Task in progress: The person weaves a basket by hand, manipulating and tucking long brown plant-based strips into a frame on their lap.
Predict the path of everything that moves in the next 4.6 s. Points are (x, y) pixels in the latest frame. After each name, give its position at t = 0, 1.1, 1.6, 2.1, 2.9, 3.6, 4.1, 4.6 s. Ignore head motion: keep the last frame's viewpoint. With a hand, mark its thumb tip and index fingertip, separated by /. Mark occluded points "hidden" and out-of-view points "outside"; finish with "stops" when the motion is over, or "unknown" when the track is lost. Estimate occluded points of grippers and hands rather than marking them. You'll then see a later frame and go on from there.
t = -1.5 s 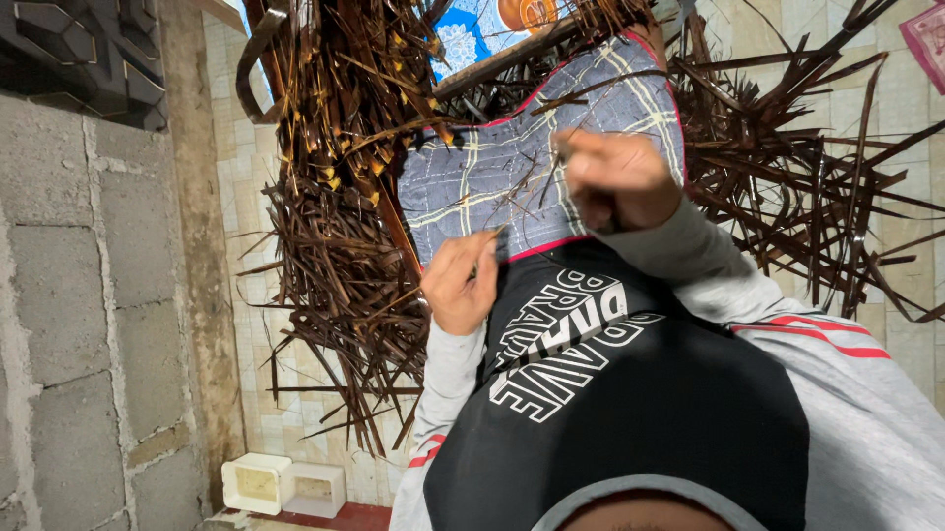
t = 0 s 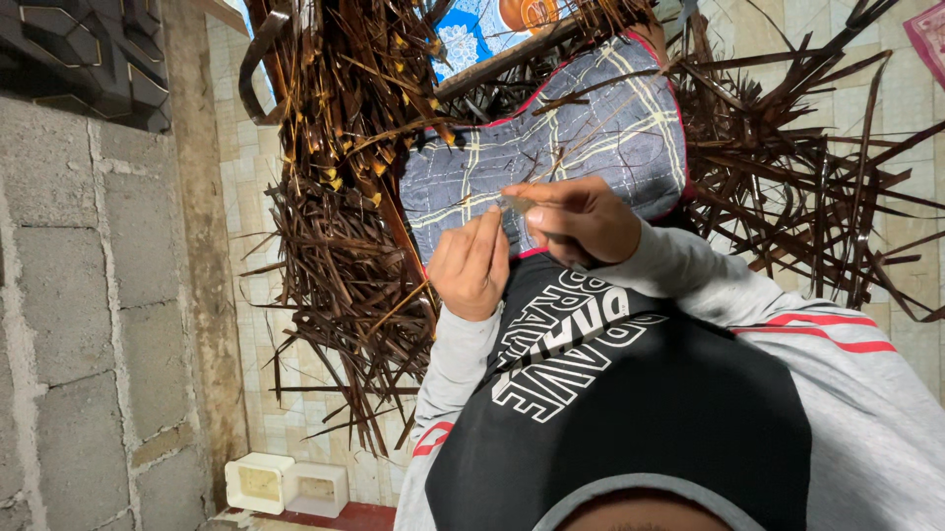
small metal knife: (533, 215) (572, 178) (533, 217) (572, 180) (593, 166) (592, 162) (561, 191) (625, 137)
thin brown palm leaf rib: (499, 208) (501, 217) (498, 213) (508, 209) (508, 221) (498, 219) (487, 227) (498, 209)
left hand: (496, 220)/(500, 210) (496, 232)/(499, 224) (495, 226)/(499, 219) (488, 238)/(492, 228) (486, 242)/(490, 233) (475, 244)/(477, 235) (474, 239)/(479, 234) (464, 247)/(461, 239)
right hand: (536, 217)/(511, 188) (566, 183)/(543, 169) (539, 219)/(513, 194) (571, 173)/(545, 173) (598, 156)/(576, 129) (594, 157)/(577, 127) (567, 188)/(544, 164) (623, 128)/(602, 118)

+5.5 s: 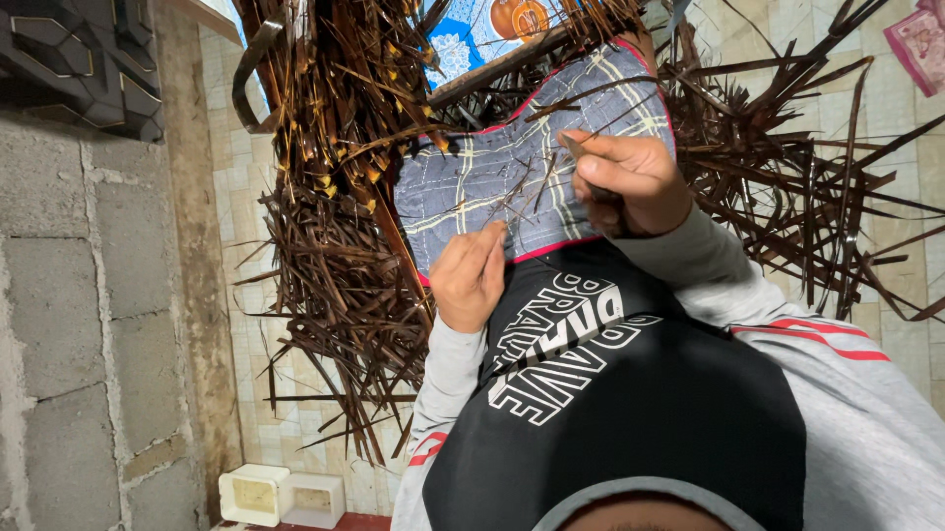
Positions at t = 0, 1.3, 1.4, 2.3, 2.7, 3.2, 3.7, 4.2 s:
small metal knife: (588, 167) (594, 169) (602, 166) (580, 181) (582, 179) (554, 208) (560, 199) (566, 195)
thin brown palm leaf rib: (512, 212) (501, 215) (504, 219) (499, 230) (493, 233) (500, 229) (500, 225) (507, 217)
left hand: (499, 234)/(504, 224) (474, 244)/(479, 234) (474, 249)/(479, 237) (480, 252)/(485, 243) (470, 251)/(474, 242) (482, 248)/(487, 239) (476, 250)/(482, 243) (468, 260)/(474, 250)
right hand: (587, 164)/(569, 133) (592, 164)/(572, 138) (599, 159)/(578, 134) (582, 173)/(563, 141) (580, 180)/(561, 132) (560, 212)/(530, 182) (569, 202)/(536, 179) (573, 196)/(540, 177)

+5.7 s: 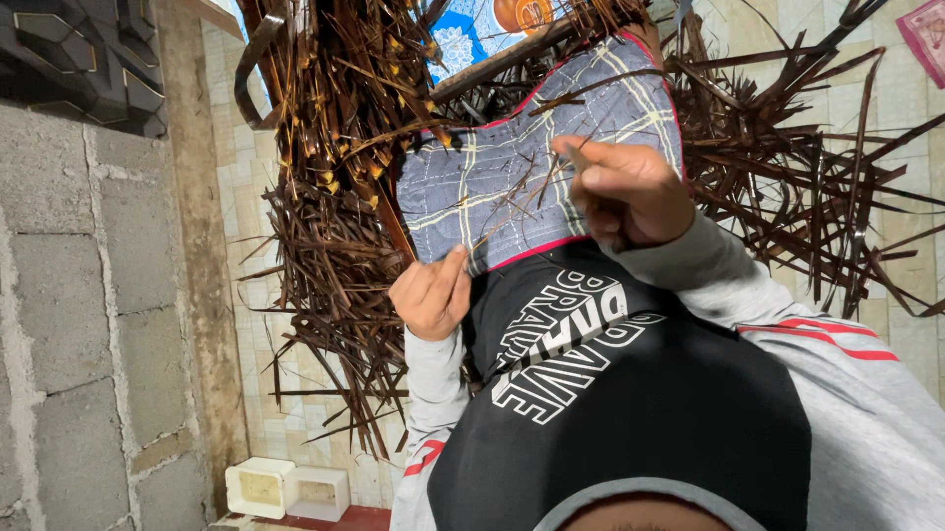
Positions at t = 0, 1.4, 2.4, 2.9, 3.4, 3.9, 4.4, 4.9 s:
small metal knife: (586, 174) (552, 206) (568, 192) (641, 131) (564, 191) (569, 187) (567, 193) (562, 192)
right hand: (589, 181)/(557, 145) (558, 207)/(533, 180) (574, 191)/(544, 173) (639, 130)/(613, 92) (568, 193)/(540, 163) (582, 185)/(547, 161) (575, 196)/(545, 154) (572, 194)/(548, 166)

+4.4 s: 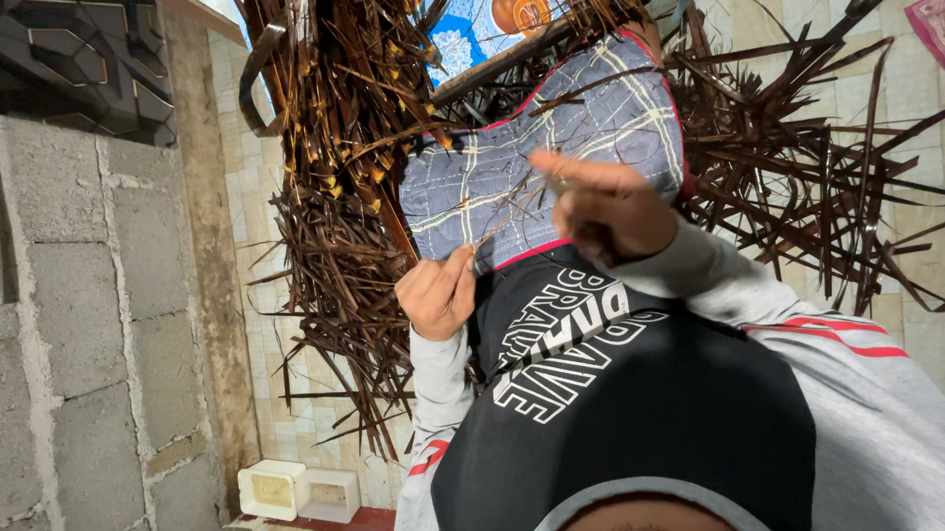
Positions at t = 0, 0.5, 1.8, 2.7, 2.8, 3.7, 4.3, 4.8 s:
small metal knife: (564, 193) (560, 193) (555, 205) (632, 151) (639, 144) (560, 200) (564, 197) (586, 167)
thin brown palm leaf rib: (511, 215) (519, 210) (523, 214) (538, 193) (542, 190) (530, 189) (537, 187) (553, 171)
left hand: (465, 258)/(471, 247) (473, 261)/(477, 250) (479, 259)/(487, 253) (449, 276)/(456, 265) (456, 271)/(459, 260) (468, 253)/(470, 243) (472, 260)/(476, 251) (474, 271)/(478, 262)
right hand: (572, 196)/(542, 155) (570, 194)/(546, 166) (562, 210)/(535, 183) (628, 153)/(599, 125) (641, 137)/(613, 113) (567, 206)/(537, 168) (571, 193)/(549, 165) (590, 163)/(571, 133)

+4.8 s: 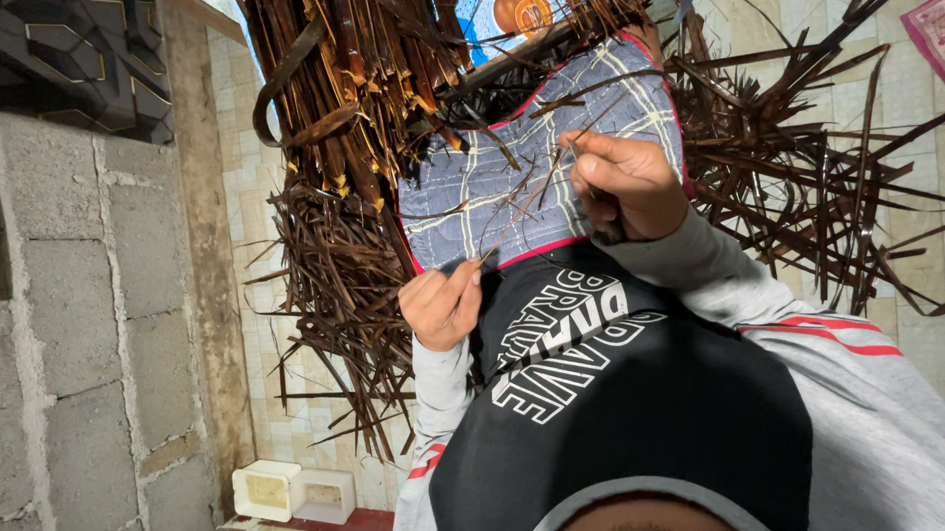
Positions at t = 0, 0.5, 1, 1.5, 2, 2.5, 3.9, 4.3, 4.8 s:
small metal knife: (586, 170) (566, 194) (556, 206) (553, 210) (555, 212) (563, 213) (554, 222) (546, 231) (563, 211)
thin brown palm leaf rib: (554, 173) (551, 185) (569, 170) (583, 166) (589, 166) (574, 170) (578, 183) (571, 182) (580, 170)
left hand: (474, 271)/(478, 263) (494, 250)/(498, 239) (536, 208)/(540, 200) (533, 212)/(539, 203) (533, 214)/(543, 210) (530, 222)/(541, 224) (531, 224)/(539, 222) (524, 225)/(529, 222) (523, 230)/(529, 227)
right hand: (590, 165)/(572, 135) (566, 196)/(550, 173) (556, 214)/(541, 187) (556, 213)/(542, 195) (560, 217)/(547, 201) (563, 216)/(550, 204) (563, 223)/(545, 204) (555, 229)/(538, 206) (562, 216)/(547, 190)

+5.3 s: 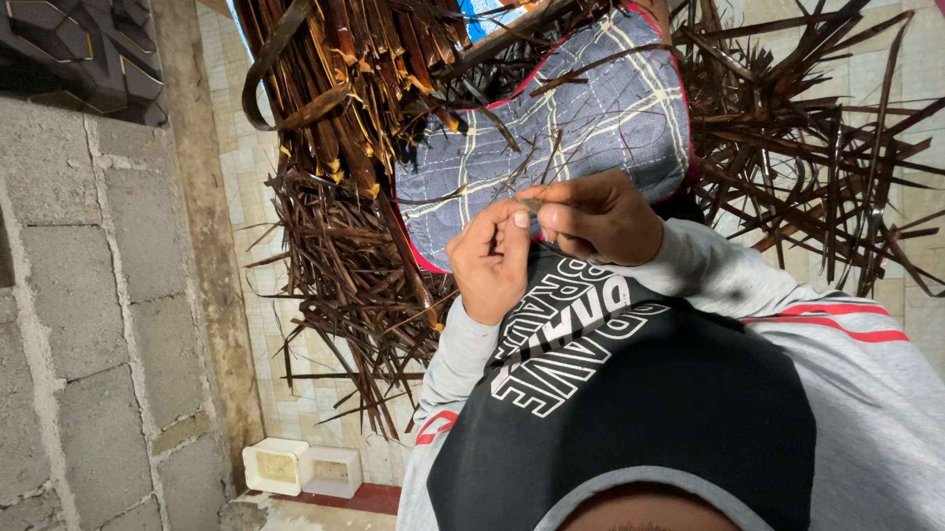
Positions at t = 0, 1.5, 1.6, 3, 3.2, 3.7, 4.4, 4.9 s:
small metal knife: (540, 211) (544, 218) (545, 216) (547, 209) (556, 197) (560, 197) (552, 208) (566, 194)
thin brown palm leaf rib: (569, 159) (571, 168) (572, 166) (567, 170) (583, 150) (580, 142) (576, 164) (574, 157)
left hand: (518, 214)/(527, 211) (519, 222)/(528, 218) (520, 222)/(528, 218) (516, 228)/(521, 224) (514, 230)/(520, 227) (511, 231)/(518, 228) (515, 231)/(524, 232) (517, 241)/(522, 237)
right hand: (551, 216)/(532, 193) (554, 223)/(535, 201) (556, 222)/(536, 202) (556, 211)/(537, 189) (557, 198)/(542, 193) (561, 198)/(551, 202) (554, 212)/(548, 223) (571, 196)/(552, 180)

